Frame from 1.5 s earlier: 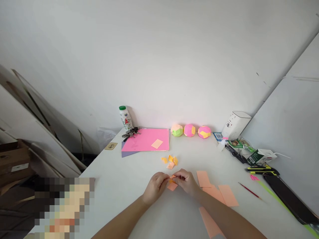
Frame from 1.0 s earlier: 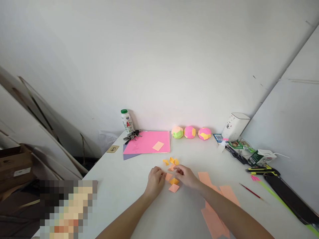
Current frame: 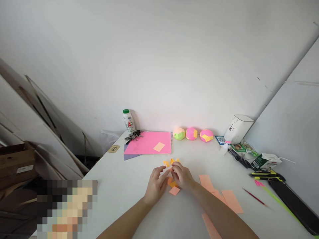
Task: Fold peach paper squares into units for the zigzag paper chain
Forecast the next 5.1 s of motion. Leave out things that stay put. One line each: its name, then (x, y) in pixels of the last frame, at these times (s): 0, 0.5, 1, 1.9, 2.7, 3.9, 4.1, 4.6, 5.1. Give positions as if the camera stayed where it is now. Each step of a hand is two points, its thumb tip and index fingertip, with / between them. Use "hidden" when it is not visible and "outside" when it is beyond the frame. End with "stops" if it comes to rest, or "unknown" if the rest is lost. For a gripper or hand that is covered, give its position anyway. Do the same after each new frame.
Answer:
folded orange paper unit: (178, 161) (178, 161) (178, 161) (177, 164) hidden (176, 166) (175, 170) stops
left hand: (165, 177)/(171, 169) (163, 175)/(167, 173) (165, 175)/(168, 177) (162, 173)/(164, 176) (164, 176)/(168, 175) (164, 176)/(169, 173) (165, 176)/(170, 173) (176, 196)/(184, 187) (161, 172)/(163, 164)
right hand: (173, 171)/(171, 173) (169, 178)/(168, 174) (170, 173)/(170, 173) (180, 165)/(173, 159) (168, 175)/(167, 174) (179, 165)/(176, 165) (178, 167)/(175, 167) (180, 164)/(175, 160) (175, 162)/(172, 163)

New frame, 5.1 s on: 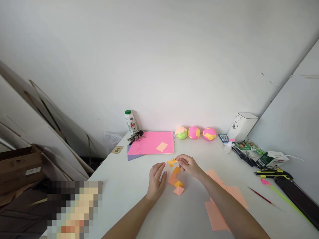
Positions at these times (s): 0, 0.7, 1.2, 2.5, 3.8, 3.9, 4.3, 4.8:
folded orange paper unit: (174, 161) (171, 169) (179, 161) hidden (177, 165) stops
folded orange paper unit: (169, 163) (169, 163) (169, 163) hidden (177, 159) (178, 159) (177, 161) (176, 162)
left hand: (165, 172)/(167, 164) (166, 177)/(168, 166) (164, 166)/(166, 160) (173, 166)/(179, 161) (169, 160)/(171, 163) (168, 159)/(170, 160) (177, 195)/(169, 167) (176, 193)/(168, 168)
right hand: (178, 161)/(175, 162) (170, 173)/(167, 174) (181, 158)/(178, 158) (177, 161)/(175, 162) (181, 158)/(178, 156) (183, 157)/(179, 156) (181, 159)/(177, 158) (179, 160)/(177, 158)

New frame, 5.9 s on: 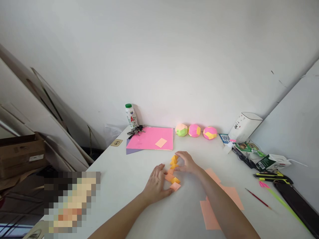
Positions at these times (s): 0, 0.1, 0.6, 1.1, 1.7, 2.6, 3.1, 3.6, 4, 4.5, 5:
folded peach paper unit: (175, 187) (175, 187) (175, 186) (175, 186) (176, 186) (173, 178) (174, 175) (174, 176) (174, 175) (173, 174) (172, 177)
left hand: (172, 188)/(168, 174) (171, 188)/(169, 175) (171, 189)/(172, 170) (172, 189)/(171, 172) (165, 182)/(170, 175) (170, 169)/(170, 164) (174, 177)/(175, 166) (174, 178)/(176, 168) (173, 177)/(175, 169) (172, 177)/(175, 168) (169, 180)/(171, 171)
right hand: (174, 169)/(174, 154) (173, 171)/(174, 154) (172, 171)/(172, 154) (173, 167)/(174, 153) (176, 175)/(173, 167) (177, 174)/(174, 170) (180, 163)/(176, 162) (179, 162)/(176, 163) (179, 161)/(177, 163) (180, 164)/(177, 161) (175, 180)/(176, 171)

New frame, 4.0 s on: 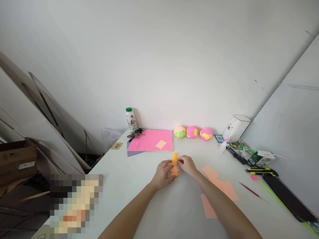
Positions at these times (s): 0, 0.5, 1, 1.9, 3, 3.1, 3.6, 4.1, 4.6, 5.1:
left hand: (174, 176)/(175, 168) (173, 176)/(175, 167) (170, 179)/(172, 170) (169, 170)/(169, 162) (169, 172)/(170, 165) (169, 172)/(170, 165) (169, 172)/(171, 166) (169, 172)/(172, 164) (169, 171)/(172, 163) (167, 170)/(168, 165)
right hand: (179, 161)/(177, 163) (179, 164)/(176, 161) (175, 178)/(176, 170) (175, 171)/(176, 167) (208, 189)/(207, 176) (212, 187)/(210, 175) (215, 185)/(214, 176) (218, 182)/(217, 174) (219, 182)/(215, 175) (220, 182)/(216, 179)

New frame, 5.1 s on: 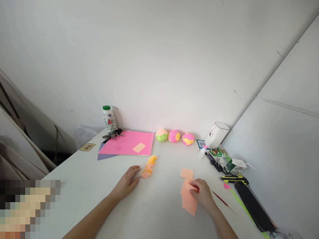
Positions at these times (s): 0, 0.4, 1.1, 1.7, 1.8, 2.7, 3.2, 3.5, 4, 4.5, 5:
peach paper square: (188, 187) (188, 187) (191, 187) (178, 192) (176, 195) (162, 194) (162, 192) (162, 192) (161, 189) stops
left hand: (139, 176)/(141, 170) (138, 174)/(141, 169) (138, 174)/(141, 169) (140, 181)/(143, 180) (147, 185)/(149, 189) (163, 196)/(162, 198) (162, 193)/(160, 198) (162, 193)/(160, 198) (163, 187)/(161, 193) stops
right hand: (194, 189)/(190, 187) (194, 188)/(191, 185) (194, 188)/(191, 182) (186, 195)/(178, 195) (184, 197)/(175, 197) (165, 195)/(164, 190) (165, 193)/(165, 199) (165, 192)/(165, 199) (165, 186)/(166, 193) stops

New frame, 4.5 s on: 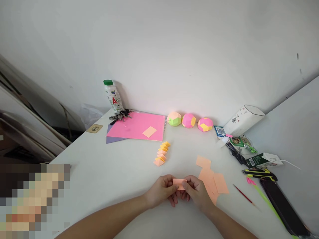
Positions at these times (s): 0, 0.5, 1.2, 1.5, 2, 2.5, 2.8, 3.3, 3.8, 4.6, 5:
left hand: (181, 184)/(178, 186) (181, 183)/(178, 187) (182, 184)/(178, 188) (183, 187)/(176, 190) (183, 188)/(176, 191) (181, 196)/(179, 200) (181, 195)/(178, 196) (182, 194)/(179, 196) (178, 192)/(178, 199) (177, 190)/(174, 189) (176, 174)/(175, 183)
right hand: (183, 180)/(182, 187) (183, 180)/(182, 187) (184, 181)/(183, 187) (184, 181)/(183, 188) (183, 181)/(183, 188) (183, 184)/(184, 190) (183, 184)/(183, 190) (182, 193)/(178, 193) (185, 192)/(185, 193) (183, 186)/(182, 189) (181, 186)/(182, 194)

